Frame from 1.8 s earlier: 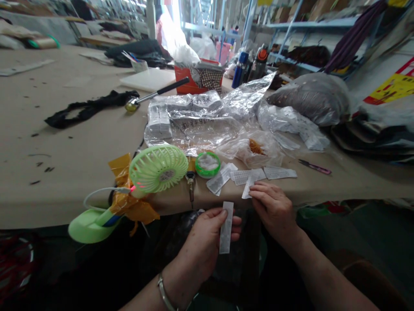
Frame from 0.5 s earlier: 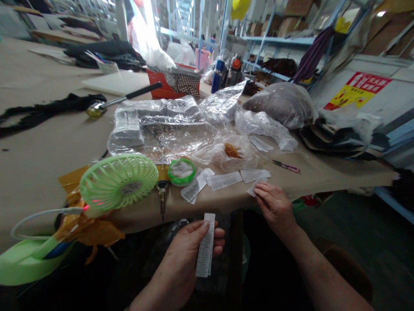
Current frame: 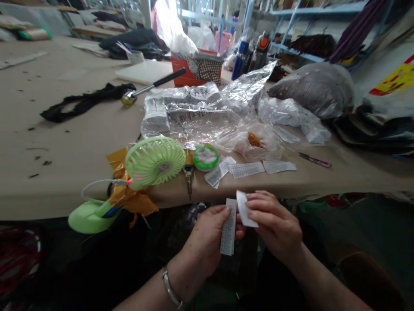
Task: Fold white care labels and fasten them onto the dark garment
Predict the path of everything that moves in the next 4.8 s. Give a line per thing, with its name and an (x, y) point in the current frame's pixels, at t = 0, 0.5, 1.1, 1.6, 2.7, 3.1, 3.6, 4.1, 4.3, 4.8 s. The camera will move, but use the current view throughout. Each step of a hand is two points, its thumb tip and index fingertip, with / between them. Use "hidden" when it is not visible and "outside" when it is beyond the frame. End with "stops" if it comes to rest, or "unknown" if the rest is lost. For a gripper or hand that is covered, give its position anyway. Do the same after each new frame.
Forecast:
white care label bundle: (228, 227) (219, 230) (225, 235) (222, 244) (209, 239) (197, 237) (190, 217) (190, 214) (190, 213) (192, 215)
white care label: (245, 209) (220, 225) hidden hidden hidden hidden hidden hidden hidden hidden
left hand: (236, 208)/(240, 210) (230, 206)/(230, 210) (233, 215)/(239, 222) (235, 224)/(239, 241) (217, 219)/(222, 229) (205, 220)/(210, 232) (187, 211)/(194, 211) (186, 207)/(193, 210) (186, 205)/(193, 209) (190, 214)/(196, 214)
right hand: (255, 217)/(249, 215) (227, 239)/(219, 240) (232, 214)/(233, 212) (232, 236)/(217, 214) (220, 216)/(216, 206) (202, 213)/(205, 218) (195, 206)/(195, 212) (195, 203)/(195, 209) (195, 202)/(194, 207) (210, 202)/(206, 197)

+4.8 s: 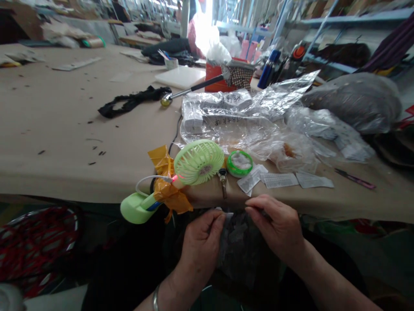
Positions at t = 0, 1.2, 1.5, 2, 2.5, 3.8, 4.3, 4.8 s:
white care label bundle: hidden (259, 225) (264, 226) (270, 228) (265, 230) (262, 235) (264, 253) (268, 265)
white care label: hidden (278, 181) (285, 192) (271, 223) hidden hidden hidden hidden
left hand: (225, 217)/(230, 217) (264, 210)/(267, 215) (269, 212)/(273, 213) (279, 212)/(279, 216) (270, 215)/(273, 220) (268, 217)/(271, 223) (276, 238)/(281, 247) (283, 256)/(285, 270)
right hand: (248, 208)/(243, 203) (279, 200)/(275, 187) (288, 206)/(282, 205) (278, 240)/(270, 240) (311, 201)/(308, 189) (277, 233)/(274, 218) (266, 229)/(265, 229) (286, 265)/(262, 242)

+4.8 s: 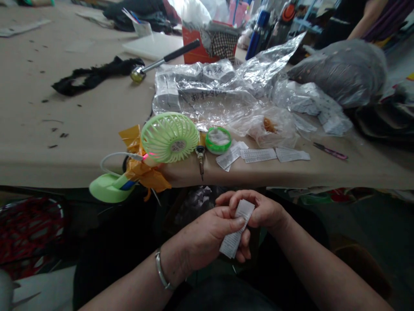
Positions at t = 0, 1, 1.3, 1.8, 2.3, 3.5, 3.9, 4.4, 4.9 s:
white care label bundle: (237, 229) (222, 219) (216, 220) (211, 219) (203, 193) (201, 193) hidden hidden hidden
white care label bundle: hidden hidden hidden hidden hidden hidden hidden (233, 166) (234, 201)
left hand: (250, 220)/(252, 231) (234, 205)/(236, 220) (228, 205)/(230, 215) (220, 204)/(225, 212) (204, 195)/(209, 195) (198, 186)/(203, 191) (201, 195)/(205, 190) (224, 197)/(229, 202) (244, 183)/(247, 187)
right hand: (251, 227)/(234, 211) (233, 202)/(227, 185) (224, 203)/(217, 190) (219, 195)/(220, 198) (209, 188)/(210, 192) (207, 185)/(206, 189) (229, 176)/(224, 163) (240, 180)/(233, 180) (254, 183)/(250, 169)

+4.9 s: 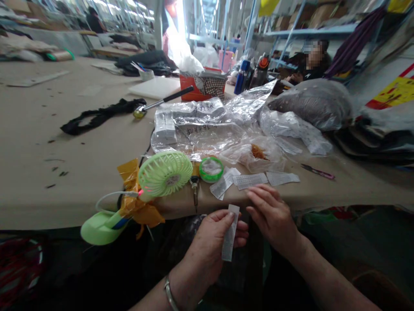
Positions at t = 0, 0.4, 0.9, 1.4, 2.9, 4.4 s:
white care label bundle: (230, 233) (231, 234) (233, 232) (233, 236) (239, 240) (230, 252)
white care label: (251, 181) (251, 186) (252, 186) (234, 230) hidden hidden
white care label: hidden hidden (283, 179) (283, 179) (258, 219) hidden
left hand: (239, 213)/(242, 217) (238, 215)/(242, 219) (239, 216)/(244, 216) (240, 217)/(241, 217) (245, 223)/(248, 223) (243, 235)/(247, 248)
right hand: (248, 212)/(244, 197) (254, 200)/(250, 197) (253, 200)/(248, 199) (239, 247)/(232, 247) (265, 231)/(259, 229) (236, 230)/(236, 227)

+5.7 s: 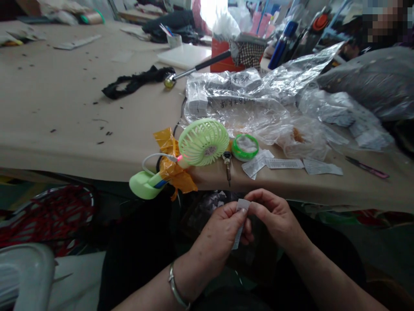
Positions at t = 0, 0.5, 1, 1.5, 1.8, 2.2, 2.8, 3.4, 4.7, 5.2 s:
white care label bundle: (241, 221) (230, 200) (229, 198) (228, 198) (228, 197) (229, 206) hidden hidden hidden hidden
white care label bundle: hidden hidden hidden hidden hidden hidden hidden (256, 167) (267, 213) (273, 214)
white care label: hidden hidden hidden hidden hidden hidden hidden (290, 160) (281, 193) (280, 210)
left hand: (252, 209)/(253, 223) (235, 205)/(241, 209) (227, 193)/(232, 196) (225, 190)/(232, 195) (225, 188)/(231, 194) (227, 196)/(233, 201) (220, 209)/(226, 211) (245, 211)/(249, 214) (276, 197)/(281, 199) (284, 200)/(284, 203)
right hand: (249, 204)/(246, 203) (236, 196)/(235, 201) (232, 190)/(233, 196) (233, 189)/(232, 194) (233, 187)/(233, 192) (245, 192)/(242, 195) (256, 155)/(254, 149) (261, 184)/(256, 182) (285, 210)/(279, 212) (280, 229)/(277, 236)

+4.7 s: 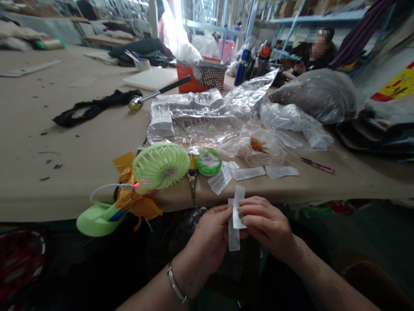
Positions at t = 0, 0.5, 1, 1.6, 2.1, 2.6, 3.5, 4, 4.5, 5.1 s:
white care label bundle: (233, 228) (237, 229) (236, 233) (228, 233) (228, 237) (233, 256) (228, 259) (218, 250) (212, 250) (197, 223)
white care label: (239, 207) (238, 225) hidden hidden hidden hidden hidden hidden hidden hidden
white care label: (282, 172) (282, 172) (282, 171) (230, 229) (227, 235) hidden hidden hidden hidden hidden
left hand: (240, 209)/(245, 210) (245, 212)/(247, 215) (245, 213)/(245, 217) (239, 216)/(238, 217) (237, 218)/(241, 220) (243, 233)/(249, 242) (241, 241)/(244, 257) (230, 232)/(234, 242) (223, 229)/(227, 239) (203, 227)/(209, 227)
right hand: (247, 222)/(242, 225) (244, 243)/(242, 251) (273, 192)/(273, 178) (236, 248)/(229, 250) (238, 251)/(229, 246) (237, 228)/(241, 228) (239, 245)/(223, 229) (230, 236)/(224, 217) (223, 225)/(221, 222) (203, 218)/(203, 223)

